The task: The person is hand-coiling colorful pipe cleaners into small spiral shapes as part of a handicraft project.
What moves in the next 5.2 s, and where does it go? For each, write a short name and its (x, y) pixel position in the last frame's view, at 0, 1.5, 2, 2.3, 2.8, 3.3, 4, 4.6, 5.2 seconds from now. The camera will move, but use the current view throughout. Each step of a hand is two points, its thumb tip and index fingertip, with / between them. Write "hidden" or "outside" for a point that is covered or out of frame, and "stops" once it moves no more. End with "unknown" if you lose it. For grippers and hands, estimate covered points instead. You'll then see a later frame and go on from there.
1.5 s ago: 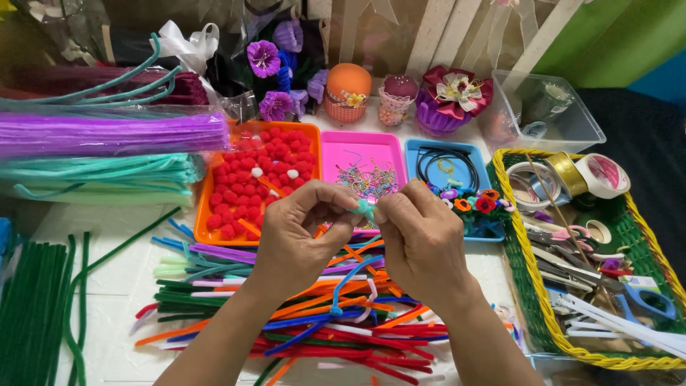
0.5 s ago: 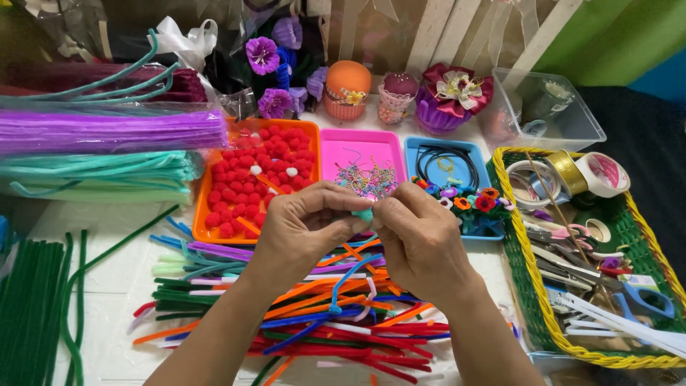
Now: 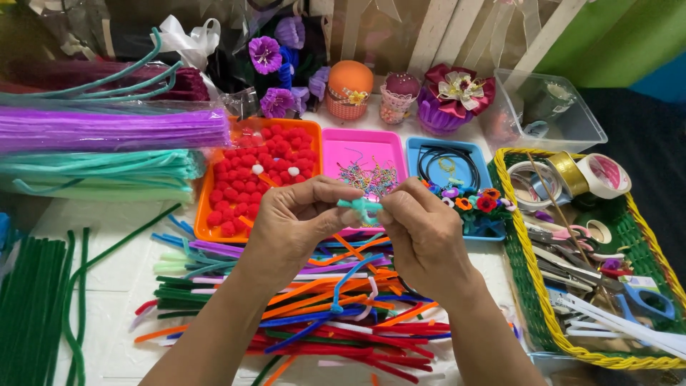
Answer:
coiled mint pipe cleaner: (363, 208) (356, 205) (337, 214) (329, 218) (357, 198) (369, 198) (365, 213) (361, 213) (361, 221)
left hand: (355, 215)/(356, 191) (345, 198)/(352, 190) (333, 188)/(339, 173) (342, 192)/(343, 176) (354, 195)/(360, 175) (343, 192)/(350, 184) (359, 220)/(370, 202) (354, 223)/(361, 218) (358, 229)/(357, 221)
right hand: (386, 208)/(377, 223) (368, 216)/(365, 230) (341, 261)/(358, 271) (329, 270)/(341, 283) (376, 205)/(364, 186) (393, 196)/(376, 195) (371, 209)/(368, 217) (378, 202)/(367, 213) (371, 215)/(369, 223)

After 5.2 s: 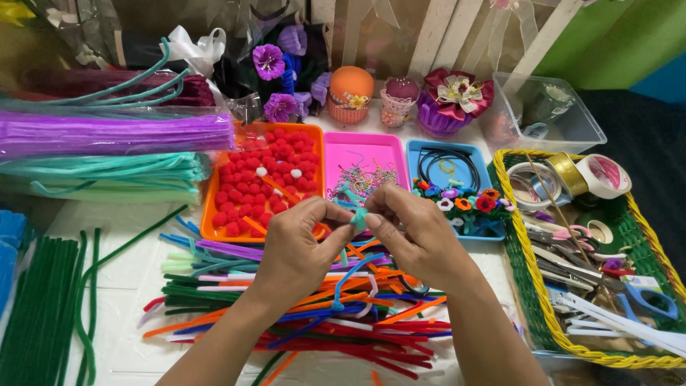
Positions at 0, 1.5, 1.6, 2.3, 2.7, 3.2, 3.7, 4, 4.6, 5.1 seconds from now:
coiled mint pipe cleaner: (359, 219) (347, 201) (346, 200) (353, 204) (349, 204) (346, 203) (352, 200) (354, 199) (352, 201) (345, 201)
left hand: (356, 226)/(356, 219) (345, 206)/(346, 192) (346, 206)/(345, 194) (346, 214)/(350, 194) (345, 212)/(348, 192) (344, 214)/(348, 196) (342, 218)/(354, 218) (344, 213)/(349, 208) (339, 212)/(345, 198) (336, 210)/(339, 202)
right hand: (368, 213)/(367, 221) (360, 214)/(350, 214) (352, 218)/(346, 215) (360, 218)/(364, 228) (356, 211)/(355, 218) (356, 204)/(357, 214) (365, 212)/(359, 220) (361, 210)/(358, 215) (367, 203)/(360, 213) (357, 206)/(348, 204)

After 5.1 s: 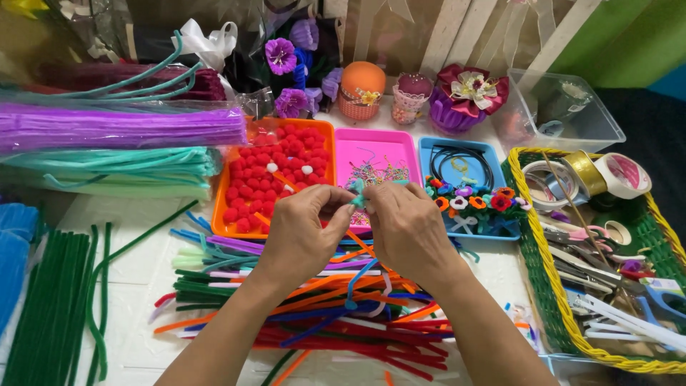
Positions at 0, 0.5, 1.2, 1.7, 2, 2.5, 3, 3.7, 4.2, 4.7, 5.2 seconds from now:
coiled mint pipe cleaner: (359, 198) (362, 202) (365, 188) (364, 212) (355, 207) (351, 229) (354, 228) (356, 221) (354, 218) (358, 214) (364, 213)
left hand: (350, 207)/(354, 199) (354, 211)/(359, 206) (355, 215)/(355, 210) (358, 224)/(362, 224) (352, 223)/(356, 222) (352, 220)/(357, 214) (346, 234)/(353, 219) (351, 228)/(343, 218) (347, 222)/(348, 218) (356, 228)/(354, 211) (355, 232)/(360, 215)
right hand: (372, 204)/(362, 202) (374, 203)/(368, 214) (369, 208)/(369, 216) (381, 217)/(381, 220) (367, 218)/(366, 226) (371, 225)/(364, 233) (369, 226)/(361, 235) (366, 232)/(362, 240) (368, 216)/(353, 205) (367, 218)/(357, 211) (368, 219)/(364, 225)

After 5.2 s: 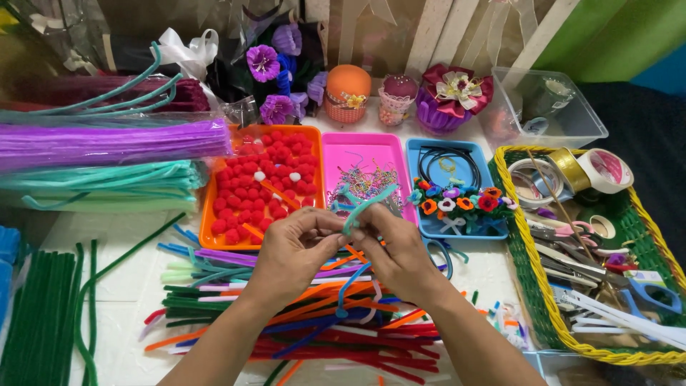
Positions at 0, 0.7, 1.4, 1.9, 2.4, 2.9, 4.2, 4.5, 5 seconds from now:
coiled mint pipe cleaner: (352, 221) (357, 231) (351, 232) (348, 224) (348, 230) (350, 226) (343, 222) (341, 219) (333, 238)
left hand: (344, 241)/(349, 223) (347, 241)/(355, 226) (343, 233)/(344, 216) (330, 226)/(331, 222) (334, 231)/(322, 233) (332, 231)/(333, 228) (342, 229)/(342, 210) (333, 222)/(332, 206) (332, 249)/(326, 236)
right hand: (356, 228)/(352, 233) (361, 217)/(360, 223) (361, 217)/(360, 222) (355, 222)/(354, 229) (342, 241)/(329, 242) (356, 219)/(345, 229) (360, 216)/(356, 230) (359, 223)/(351, 213) (361, 237)/(363, 251)

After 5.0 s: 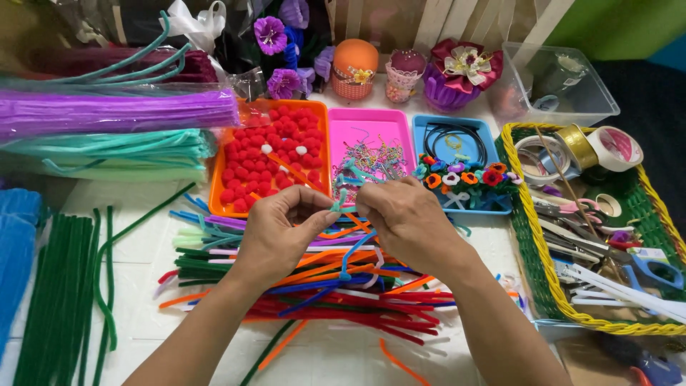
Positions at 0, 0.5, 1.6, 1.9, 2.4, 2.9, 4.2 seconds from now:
coiled mint pipe cleaner: (339, 206) (335, 217) (326, 210) (322, 219) stops
left hand: (337, 216)/(332, 203) (328, 225)/(330, 212) (279, 233)/(279, 230) (276, 246)/(277, 239) (274, 245)/(276, 240) (271, 245)/(272, 242) (274, 161)/(278, 136)
right hand: (365, 205)/(368, 218) (356, 223)/(350, 230) (351, 224)/(354, 232) (355, 228)/(354, 226) unknown

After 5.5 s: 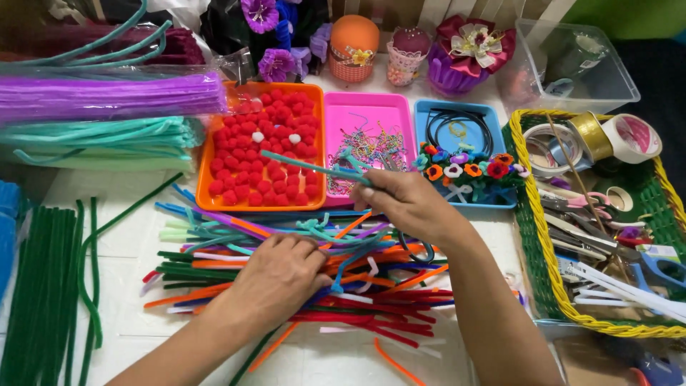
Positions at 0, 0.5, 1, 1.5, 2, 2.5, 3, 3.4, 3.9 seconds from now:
long teal pipe cleaner: (348, 177) (352, 229) (346, 230) (353, 222) (369, 178) (371, 180) (351, 225) stops
pile of multicolored pipe cleaners: (307, 273) (304, 280) (303, 282) (303, 267) (310, 238) (308, 253) (303, 273) stops
left hand: (332, 283)/(319, 263) (330, 339)/(328, 279) (315, 307)/(329, 282) (317, 287)/(334, 264) (320, 235)/(322, 224) (322, 283)/(334, 247) (332, 305)/(339, 291) (334, 326)/(341, 310) (353, 321)/(347, 282)
right hand: (365, 191)/(355, 205) (340, 219)/(349, 227) (334, 234)/(359, 236) (345, 224)/(369, 227) (382, 188)/(379, 196) (381, 189)/(379, 198) (347, 223)/(354, 234) (340, 231)/(353, 244) (343, 246)/(345, 242)

